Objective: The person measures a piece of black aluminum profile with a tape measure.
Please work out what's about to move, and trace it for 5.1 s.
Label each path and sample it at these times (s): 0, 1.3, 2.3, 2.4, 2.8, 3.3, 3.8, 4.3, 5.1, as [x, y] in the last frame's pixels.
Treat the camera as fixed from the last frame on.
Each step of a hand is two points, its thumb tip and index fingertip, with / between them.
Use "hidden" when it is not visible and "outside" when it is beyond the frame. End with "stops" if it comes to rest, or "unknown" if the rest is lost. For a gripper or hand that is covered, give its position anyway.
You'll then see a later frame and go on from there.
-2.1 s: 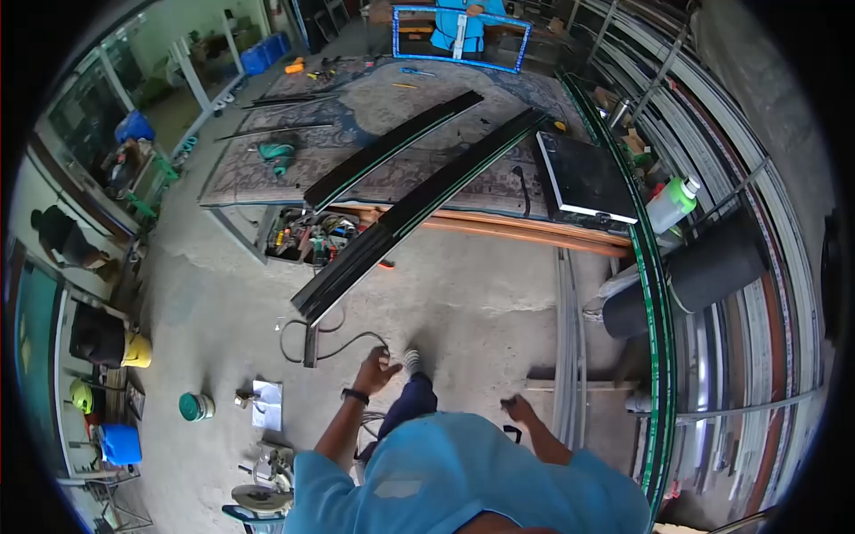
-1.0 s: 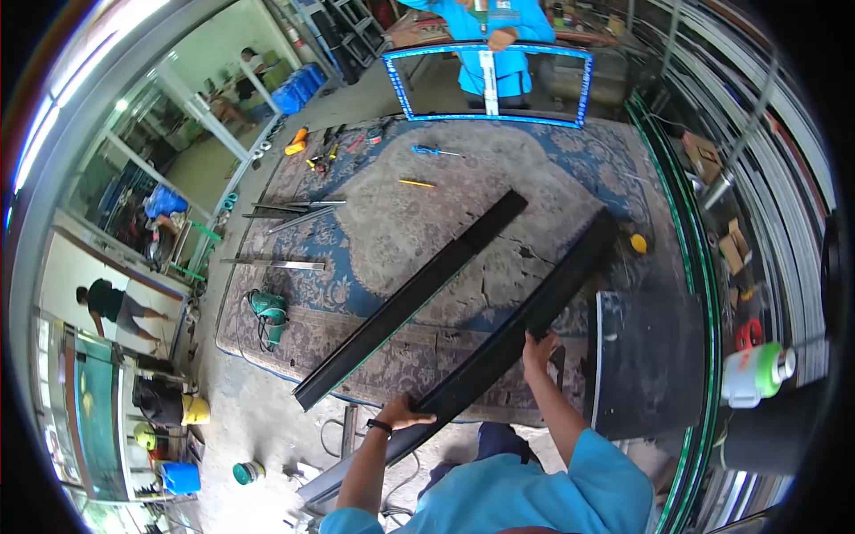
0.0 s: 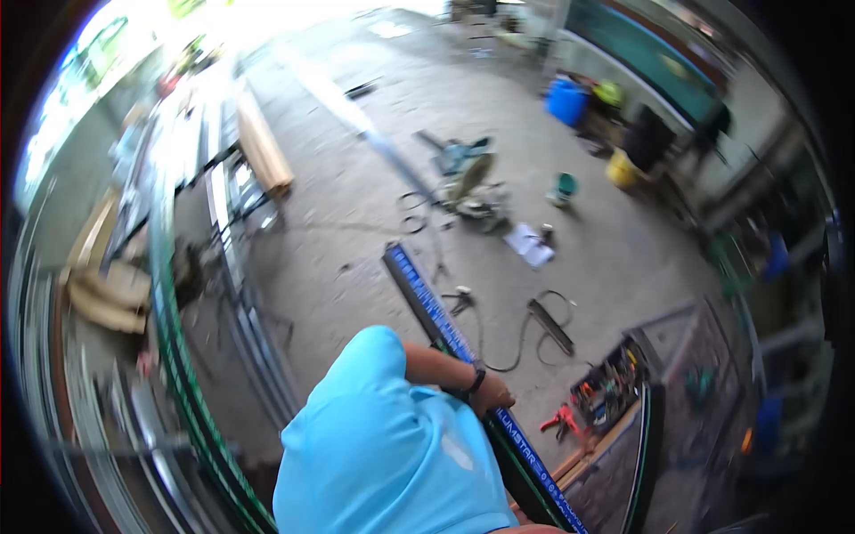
bundle of long black aluminum profiles: [505, 434] [312, 157] [238, 140] [236, 141] [225, 144] [228, 141] [224, 147] [222, 150] [218, 159]
black marker pen: hidden hidden [246, 110] [243, 113] [236, 113] [227, 112] [222, 112] [215, 130] [211, 133]
left hand: [474, 421]/[501, 406] [294, 190]/[289, 196] [229, 148]/[229, 166] [226, 147]/[227, 164] [217, 152]/[217, 169] [220, 145]/[219, 163] [216, 149]/[210, 170] [217, 156]/[213, 171] [229, 161]/[224, 168]
right hand: [587, 520]/[589, 497] [340, 104]/[332, 111] [235, 114]/[238, 124] [234, 116]/[238, 125] [219, 118]/[234, 124] [222, 115]/[230, 110] [218, 116]/[224, 109] [212, 133]/[207, 129] [208, 134]/[200, 141]

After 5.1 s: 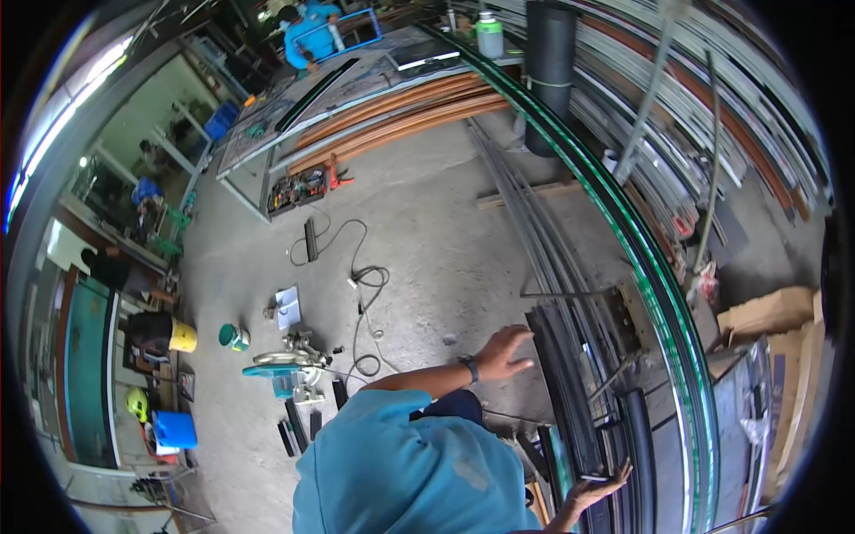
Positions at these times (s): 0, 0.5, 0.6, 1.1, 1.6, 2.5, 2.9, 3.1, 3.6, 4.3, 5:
short black profile with green tape: hidden hidden hidden [491, 449] [491, 449] [460, 445] [443, 428] [434, 420] [427, 424] [276, 418] [252, 435]
short black profile with green tape: hidden hidden hidden [502, 443] [502, 443] [473, 440] [470, 434] [467, 426] [466, 432] [328, 421] [284, 434]
black marker pen: [596, 478] [565, 491] [561, 493] [532, 502] [470, 479] [467, 462] [462, 447] [469, 429] [448, 433] [350, 442] [292, 457]
left hand: [529, 364]/[531, 334] [401, 331]/[393, 320] [391, 332]/[388, 324] [397, 363]/[394, 364] [435, 401]/[432, 393] [448, 427]/[446, 426] [421, 406]/[424, 409] [412, 404]/[419, 407] [412, 395]/[425, 400] [289, 364]/[318, 370] [254, 407]/[275, 410]
right hand: [601, 469]/[621, 466] [582, 433]/[610, 441] [576, 439]/[607, 444] [535, 493]/[540, 503] [465, 476]/[477, 482] [478, 459]/[485, 455] [464, 443]/[476, 442] [463, 427]/[482, 423] [471, 449]/[484, 440] [332, 434]/[346, 410] [270, 439]/[309, 425]

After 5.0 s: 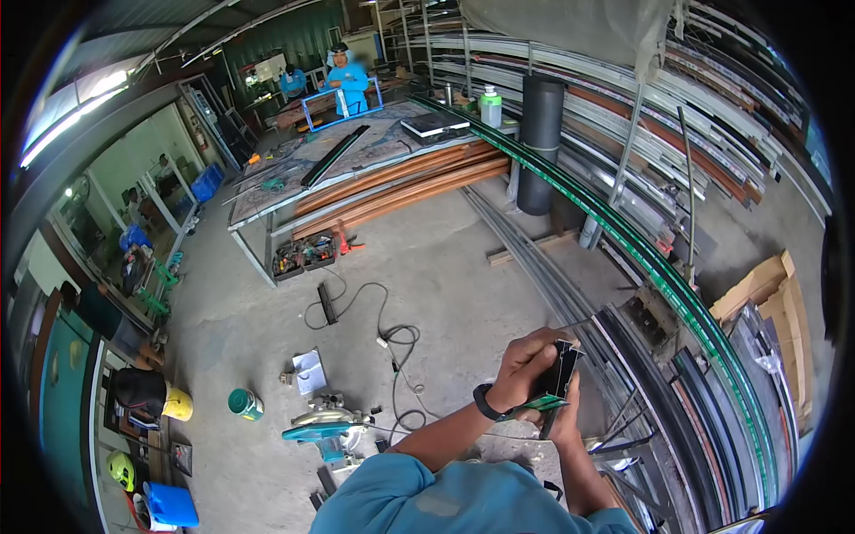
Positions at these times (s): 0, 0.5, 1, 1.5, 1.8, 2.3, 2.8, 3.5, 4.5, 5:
short black profile with green tape: [548, 387] [588, 400] [658, 410] [714, 442] [717, 458] [712, 438] [683, 439] [694, 442] [684, 441] [687, 441]
short black profile with green tape: [562, 380] [601, 393] [668, 399] [730, 429] [739, 447] [729, 426] [701, 427] [714, 427] [704, 424] [706, 425]
black marker pen: [546, 425] [586, 437] [711, 427] [742, 489] [720, 520] [712, 502] [703, 484] stops
left hand: [549, 350]/[570, 344] [590, 364]/[613, 355] [660, 396]/[664, 355] [624, 435]/[640, 415] [692, 443]/[710, 426] [696, 446]/[708, 435] [675, 453]/[694, 435] [680, 442]/[695, 430] stops
right hand: [515, 419]/[557, 380] [562, 437]/[597, 396] [718, 403]/[712, 373] [758, 477]/[754, 459] [733, 509]/[723, 514] [705, 482]/[720, 467] [702, 484]/[714, 470] [701, 484]/[713, 466] stops

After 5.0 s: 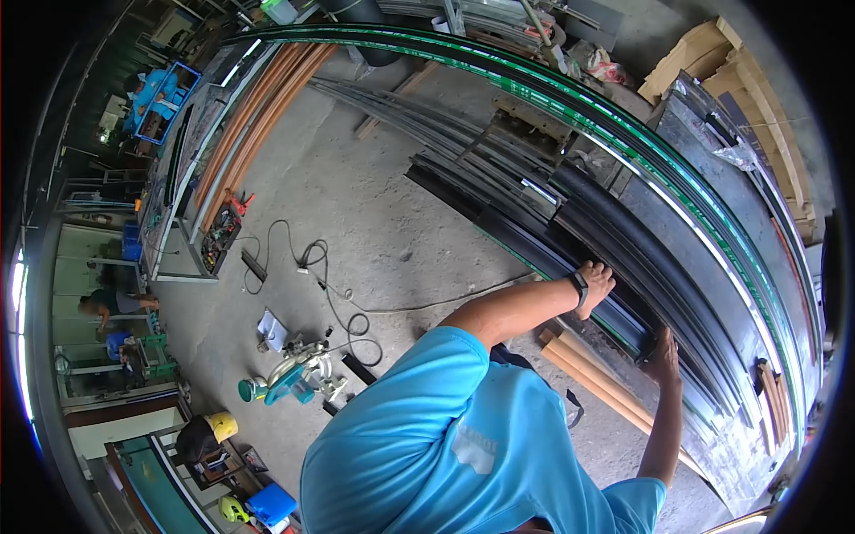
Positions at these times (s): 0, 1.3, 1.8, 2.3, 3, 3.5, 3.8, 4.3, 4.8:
bundle of long black aluminum profiles: [581, 267] [574, 264] [582, 272] [595, 283] [623, 312] [667, 275] [546, 233] stops
short black profile with green tape: [601, 304] [602, 305] [605, 313] [606, 316] [621, 341] [661, 309] [661, 301] [629, 295] [629, 295]
short black profile with green tape: [608, 298] [607, 297] [611, 307] [613, 306] [629, 330] [668, 299] [667, 292] [639, 287] [639, 287]
black marker pen: [644, 355] [642, 368] [638, 364] [638, 366] [649, 377] [676, 349] [679, 342] hidden hidden
left hand: [581, 310]/[602, 284] [583, 312]/[608, 291] [580, 312]/[608, 291] [565, 307]/[598, 269] [632, 327]/[634, 303] [664, 306]/[662, 273] [641, 308]/[665, 278] [463, 333]/[461, 301] [399, 352]/[381, 338]
right hand: [645, 358]/[658, 331] [643, 370]/[662, 339] [640, 363]/[657, 338] [636, 369]/[659, 344] [649, 379]/[671, 354] [675, 349]/[696, 330] [675, 345]/[701, 323] [658, 339]/[693, 319] [647, 316]/[676, 299]

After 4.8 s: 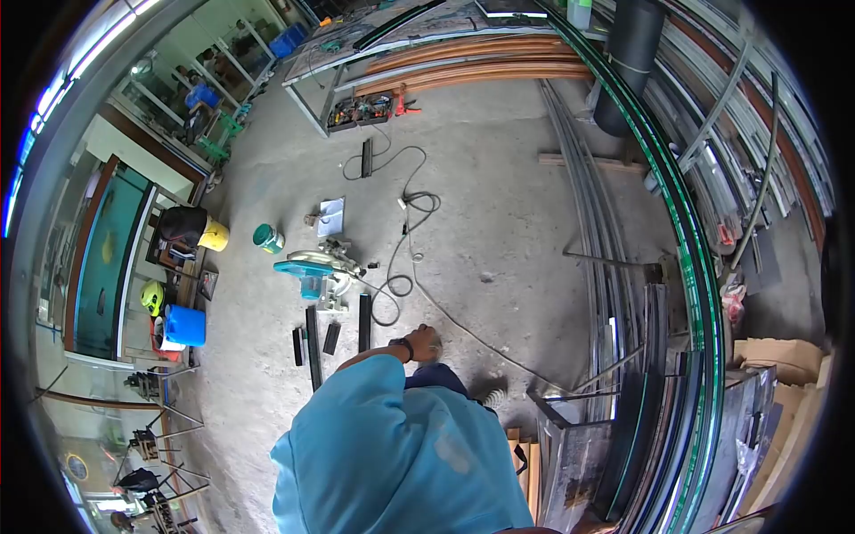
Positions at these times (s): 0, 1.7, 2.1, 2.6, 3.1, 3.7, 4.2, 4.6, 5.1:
bundle of long black aluminum profiles: [652, 400] [652, 400] [652, 400] [652, 400] [652, 400] [652, 400] [652, 400] [628, 507] [614, 515]
short black profile with green tape: [628, 447] [628, 447] [628, 447] [628, 447] [607, 519] [562, 527] [564, 519] [558, 521] [559, 523]
short black profile with green tape: [641, 450] [641, 450] [641, 450] [641, 450] [615, 519] [598, 528] [618, 519] hidden hidden
black marker pen: hidden [525, 329] [519, 350] [567, 521] outside outside outside stops
left hand: [437, 354]/[433, 330] [382, 284]/[382, 283] [393, 260]/[392, 262] [536, 350]/[550, 339] [631, 495]/[642, 495] [624, 510]/[626, 506] [580, 496]/[586, 497] [621, 479]/[643, 485] [613, 491]/[638, 492]
right hand: [606, 496]/[632, 504] [519, 326]/[531, 331] [517, 341]/[521, 355] [578, 508]/[568, 505] outside outside outside stops

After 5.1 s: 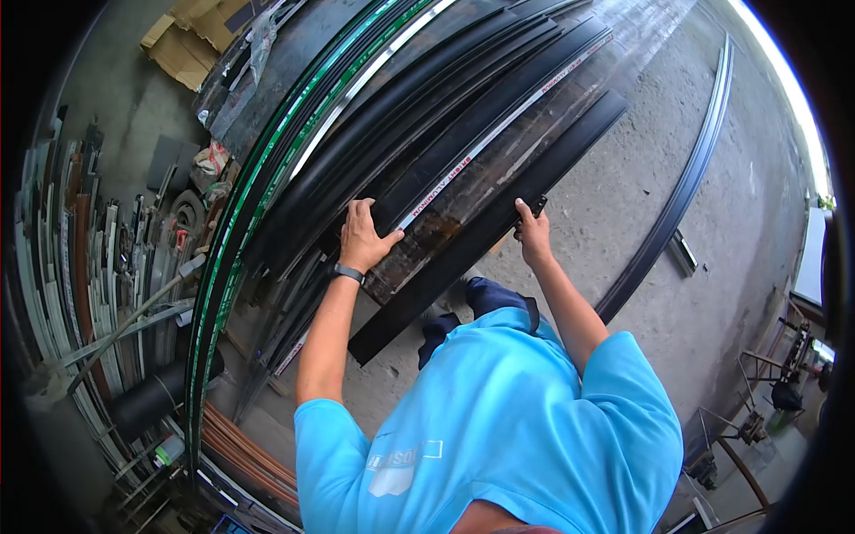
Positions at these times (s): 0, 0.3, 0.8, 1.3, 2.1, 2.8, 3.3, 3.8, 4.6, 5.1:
bundle of long black aluminum profiles: [421, 184] [425, 188] [444, 206] [455, 229] [449, 223] [484, 233] [415, 193] [379, 209] [318, 270] hidden
short black profile with green tape: [488, 230] [486, 228] [490, 223] [489, 235] [482, 235] [491, 248] [460, 192] hidden hidden hidden
black marker pen: [537, 208] [535, 206] [535, 205] [526, 223] [535, 207] [531, 206] [480, 183] [469, 164] [376, 245] hidden
left hand: [399, 233]/[373, 199] [406, 233]/[377, 200] [416, 244]/[407, 230] [443, 252]/[442, 237] [424, 248]/[398, 214] [462, 286]/[442, 237] [402, 236]/[391, 188] [390, 212]/[373, 178] [403, 430]/[399, 431] [422, 470]/[427, 469]
right hand: [519, 200]/[520, 207] [515, 201]/[518, 207] [524, 196]/[520, 206] [537, 198]/[525, 212] [523, 198]/[518, 207] [515, 197]/[517, 207] [469, 155]/[474, 167] [452, 160]/[468, 175] [354, 254]/[365, 251] [317, 410]/[325, 406]

